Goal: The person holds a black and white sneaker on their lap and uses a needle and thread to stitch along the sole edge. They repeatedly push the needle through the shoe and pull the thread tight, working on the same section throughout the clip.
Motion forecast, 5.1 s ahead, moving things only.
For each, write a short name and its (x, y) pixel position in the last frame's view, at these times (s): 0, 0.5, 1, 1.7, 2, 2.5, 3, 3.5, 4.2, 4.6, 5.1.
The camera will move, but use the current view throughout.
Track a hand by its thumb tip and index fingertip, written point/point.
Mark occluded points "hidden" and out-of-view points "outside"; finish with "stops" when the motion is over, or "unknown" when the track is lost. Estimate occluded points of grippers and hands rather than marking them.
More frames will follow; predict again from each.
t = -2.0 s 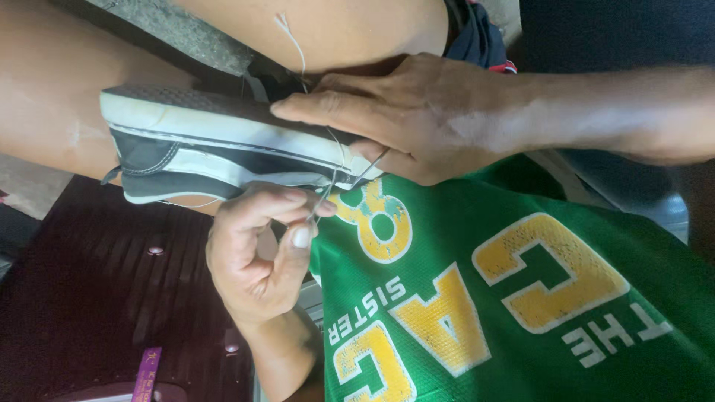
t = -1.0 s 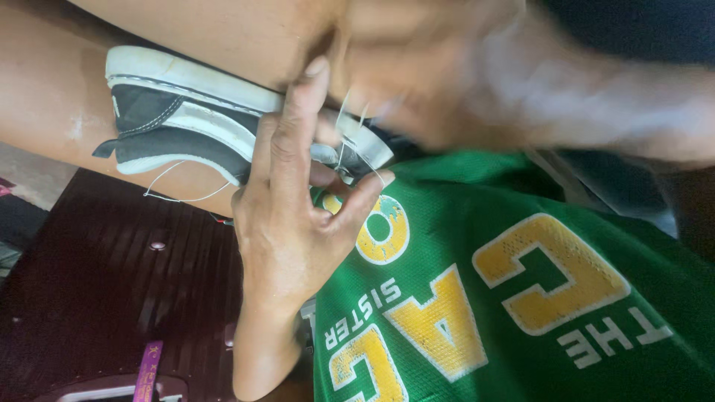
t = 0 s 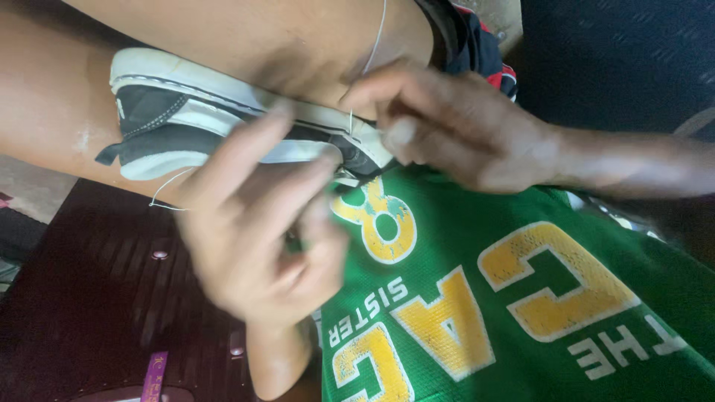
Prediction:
black and white sneaker: (229, 123) (234, 138) (236, 143) (233, 135) (237, 130) (238, 138) (246, 153) (244, 146) (248, 149) (249, 149) (241, 145)
wooden-handled stitching awl: (432, 89) (390, 142) (390, 141) (347, 144) (400, 129) (420, 96) (389, 99) (403, 3) (358, 147) (359, 145) (356, 140)
white thread: (371, 61) (237, 228) (138, 205) (390, 46) (402, 36) (364, 69) (369, 80) (375, 90) (385, 62) stops
left hand: (301, 201)/(282, 164) (250, 211)/(236, 235) (88, 242)/(91, 240) (262, 165)/(257, 164) (252, 174)/(239, 162) (291, 183)/(278, 161) (288, 190)/(276, 172) (293, 169)/(290, 155) (286, 174)/(290, 156) (289, 175)/(291, 159) (295, 169)/(297, 156)
right hand: (386, 139)/(349, 99) (363, 190)/(338, 112) (358, 182)/(336, 117) (378, 189)/(337, 110) (407, 146)/(418, 125) (392, 139)/(394, 151) (351, 128)/(382, 134) (435, 75)/(406, 40) (421, 154)/(378, 139) (414, 157)/(370, 142) (433, 175)/(374, 128)

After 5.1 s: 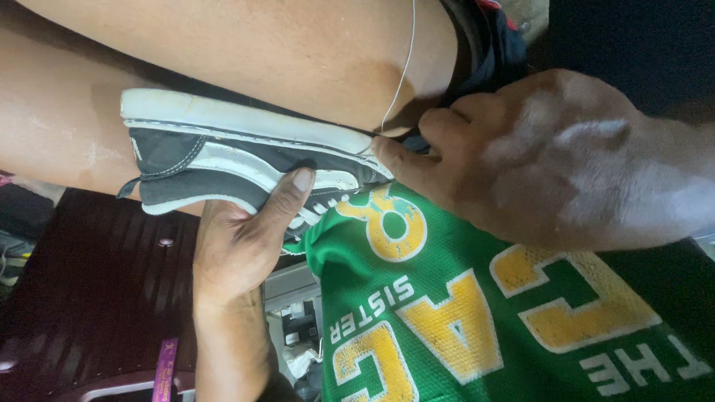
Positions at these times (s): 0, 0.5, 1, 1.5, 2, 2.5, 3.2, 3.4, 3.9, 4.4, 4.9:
black and white sneaker: (251, 156) (239, 154) (231, 157) (226, 177) (252, 155) (255, 152) (252, 147) (253, 147) (250, 145) (241, 146) (240, 141)
wooden-handled stitching awl: (369, 147) (390, 126) (414, 101) (443, 71) (443, 71) (443, 71) (391, 128) (380, 135) (357, 148) (495, 98) (538, 29)
white thread: (404, 73) (404, 73) (404, 73) (166, 264) (166, 235) (150, 234) (167, 221) (169, 216) (167, 211) (163, 214) (159, 219)
left hand: (305, 177)/(307, 162) (303, 169)/(308, 155) (294, 188)/(295, 193) (117, 272)/(107, 250) (276, 208)/(259, 204) (231, 196)/(252, 208) (299, 179)/(299, 165) (298, 180)/(294, 163) (298, 173)/(288, 160) (292, 175)/(283, 158) (296, 175)/(288, 150)
right hand: (447, 187)/(387, 134) (436, 180)/(395, 123) (416, 177)/(405, 136) (320, 283)/(246, 270) (336, 264)/(345, 239) (346, 257)/(345, 231) (406, 136)/(385, 114) (414, 156)/(399, 124) (404, 158)/(403, 134) (360, 164)/(368, 132) (376, 160)/(382, 116)

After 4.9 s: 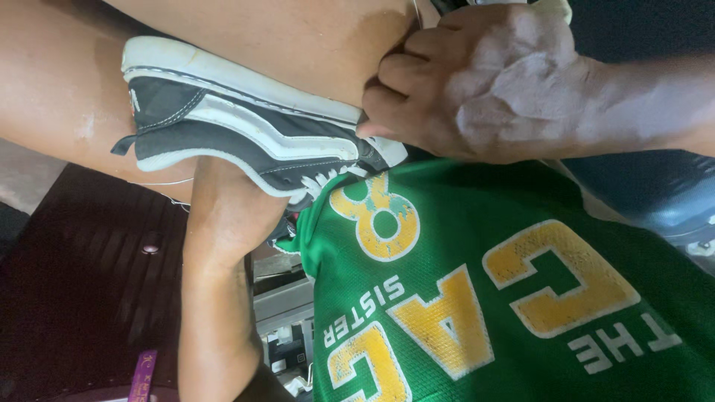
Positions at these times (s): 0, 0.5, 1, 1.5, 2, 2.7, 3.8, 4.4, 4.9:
black and white sneaker: (251, 117) (270, 122) (273, 106) (269, 108) (270, 111) (264, 107) (276, 113) (274, 117) (268, 121)
wooden-handled stitching awl: (547, 13) (420, 85) (426, 95) (432, 107) (394, 136) (441, 110) (433, 156) (501, 128) (410, 129)
white thread: (170, 183) (378, 110) (381, 94) (369, 97) (348, 111) (347, 104) (384, 137) (378, 154) (372, 126)
left hand: (305, 154)/(298, 131) (255, 183)/(251, 175) (379, 123)/(366, 100) (368, 116)/(357, 120) (325, 135)/(329, 119) (368, 134)/(353, 116) (372, 137)/(366, 126) (369, 164)/(365, 114) (417, 160)/(342, 58)
right hand: (385, 141)/(393, 99) (453, 109)/(476, 74) (425, 121)/(446, 81) (412, 123)/(401, 84) (378, 142)/(369, 111) (384, 114)/(378, 106) (409, 138)/(402, 110) (446, 156)/(438, 140) (402, 125)/(406, 118)

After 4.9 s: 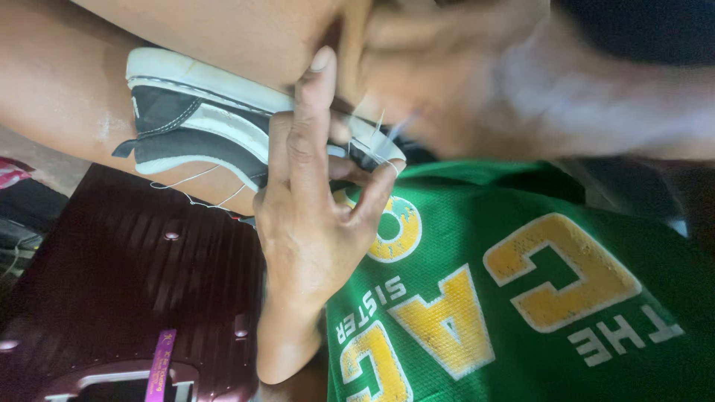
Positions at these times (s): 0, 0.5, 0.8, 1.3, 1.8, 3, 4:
black and white sneaker: (248, 123) (240, 116) (241, 116) (252, 129) (247, 133) (258, 130) (273, 112)
wooden-handled stitching awl: (402, 125) (415, 126) (424, 126) (431, 128) (403, 132) (420, 130) (438, 122)
white thread: (363, 123) (370, 73) (364, 70) (381, 63) (230, 208) (258, 215) (409, 76)
left hand: (405, 157)/(316, 57) (394, 148)/(286, 72) (390, 146)/(289, 62) (244, 179)/(241, 176) (198, 197)/(195, 228) (271, 202)/(244, 235) (307, 156)/(289, 143)

